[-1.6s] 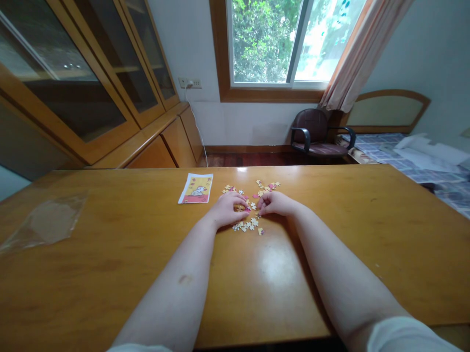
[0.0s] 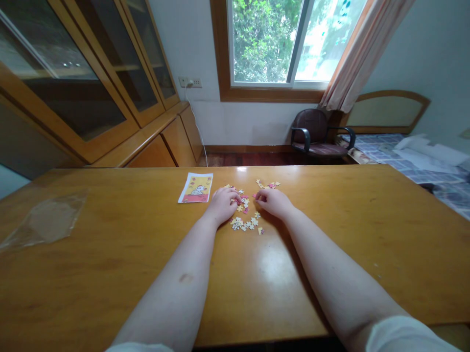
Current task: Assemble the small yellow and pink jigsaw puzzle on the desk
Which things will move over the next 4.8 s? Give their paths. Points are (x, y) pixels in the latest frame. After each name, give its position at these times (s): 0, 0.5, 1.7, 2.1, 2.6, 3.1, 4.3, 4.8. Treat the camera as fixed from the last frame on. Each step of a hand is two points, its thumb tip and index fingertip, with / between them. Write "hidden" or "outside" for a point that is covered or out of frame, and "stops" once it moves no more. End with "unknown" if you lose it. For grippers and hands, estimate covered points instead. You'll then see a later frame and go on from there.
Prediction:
left hand: (234, 202)/(241, 205) (239, 206)/(246, 205) (246, 207)/(245, 210) (240, 202)/(242, 203) (240, 203)/(245, 205) (239, 206)/(250, 206) (236, 204)/(247, 202) (238, 211)/(251, 219)
right hand: (257, 201)/(256, 201) (246, 215)/(245, 212) (263, 212)/(263, 213) (254, 223)/(252, 221) (262, 210)/(260, 210) (259, 213)/(251, 211) (257, 213)/(257, 203) (256, 212)/(257, 200)

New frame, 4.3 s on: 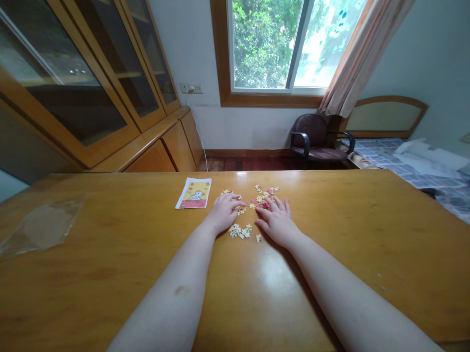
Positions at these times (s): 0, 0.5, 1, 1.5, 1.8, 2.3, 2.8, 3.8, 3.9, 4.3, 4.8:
left hand: (235, 210)/(246, 208) (237, 218)/(250, 225) (233, 209)/(243, 212) (234, 207)/(243, 208) (233, 207)/(243, 208) (237, 214)/(248, 220) (235, 211)/(246, 214) (230, 204)/(239, 202) stops
right hand: (257, 220)/(256, 209) (255, 218)/(256, 206) (248, 236)/(244, 230) (250, 228)/(251, 229) (248, 232)/(248, 232) (254, 232)/(258, 229) (263, 217)/(261, 216) (235, 270)/(228, 232) (236, 261)/(230, 232) (249, 232)/(245, 227) (234, 263)/(226, 227)

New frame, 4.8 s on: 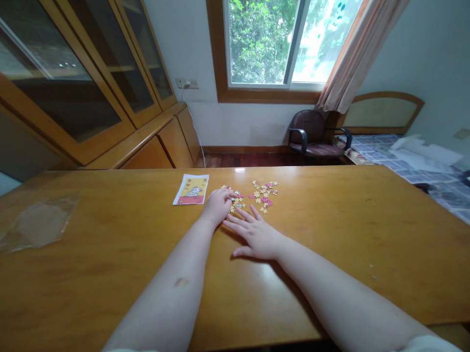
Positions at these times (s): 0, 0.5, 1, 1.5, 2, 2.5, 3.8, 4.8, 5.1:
left hand: (227, 200)/(237, 198) (226, 198)/(235, 197) (229, 199)/(237, 199) (243, 213)/(246, 212) (246, 218)/(244, 216) (243, 215)/(243, 215) (239, 208)/(241, 204) (239, 208)/(232, 187) unknown
right hand: (231, 257)/(223, 223) (257, 205)/(256, 204) (248, 222)/(245, 220) (259, 207)/(259, 209) (253, 213)/(253, 216) (253, 215)/(254, 219) (262, 206)/(259, 206) (258, 204)/(264, 195) (255, 203)/(271, 185)

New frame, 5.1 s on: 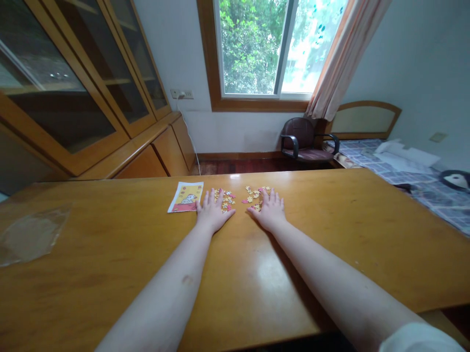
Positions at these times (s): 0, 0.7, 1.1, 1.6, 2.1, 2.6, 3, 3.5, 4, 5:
pile of mixed-colour puzzle pieces: (225, 200) (227, 196) (226, 196) (225, 198) (225, 198) (229, 195) stops
pile of mostly yellow puzzle pieces: (258, 198) (251, 205) (248, 214) (254, 222) (256, 223) (253, 222) (251, 221) (246, 226) (245, 220) (245, 220)
right hand: (249, 208)/(264, 190) (245, 209)/(242, 193) (245, 223)/(239, 207) (258, 203)/(254, 192) (262, 206)/(264, 194) (252, 212)/(258, 195) (245, 225)/(246, 204) (242, 220)/(240, 207) (263, 214)/(260, 207) (269, 236)/(258, 234)

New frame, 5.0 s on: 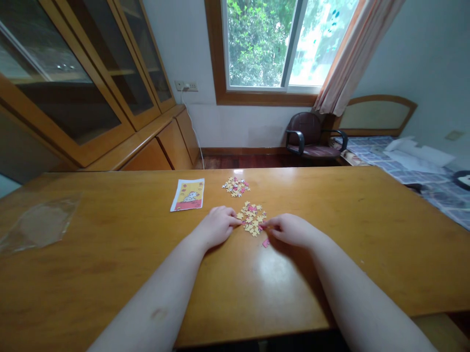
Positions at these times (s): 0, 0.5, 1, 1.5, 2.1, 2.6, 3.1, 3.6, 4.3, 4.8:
left hand: (232, 225)/(243, 226) (239, 236)/(255, 239) (247, 241)/(264, 234) (234, 220)/(242, 223) (239, 228)/(250, 230) (236, 224)/(247, 218) (238, 226)/(248, 222) (248, 230)/(254, 219) (245, 228)/(251, 222) (247, 231)/(255, 220)
right hand: (273, 231)/(261, 228) (276, 226)/(269, 227) (276, 230)/(269, 232) (272, 232)/(262, 233) (271, 243)/(263, 244) (257, 239)/(250, 225) (253, 240)/(250, 221) (255, 225)/(256, 206) (258, 225)/(254, 222) (260, 222)/(257, 219)

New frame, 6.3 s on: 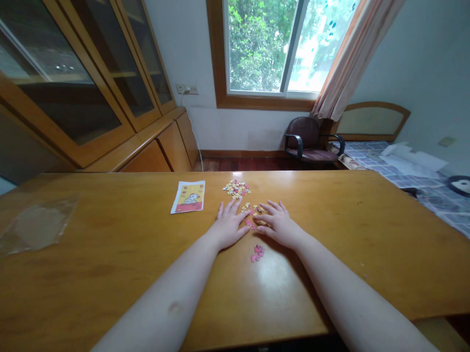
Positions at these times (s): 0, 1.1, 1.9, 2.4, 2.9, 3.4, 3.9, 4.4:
pile of mostly yellow puzzle pieces: (253, 210) (253, 210) (257, 210) (257, 207) (263, 207) (272, 206) (265, 205) hidden
left hand: (249, 227)/(251, 213) (240, 222)/(248, 217) (250, 224)/(250, 213) (247, 219)/(245, 206) (244, 217)/(244, 209) (244, 217)/(244, 210) (241, 218)/(243, 213) (239, 218)/(243, 217)
right hand: (256, 228)/(254, 219) (274, 220)/(276, 221) (259, 218)/(264, 201) (249, 224)/(248, 204) (252, 218)/(253, 201) (248, 225)/(249, 206) (256, 217)/(269, 198) (253, 212)/(251, 198)

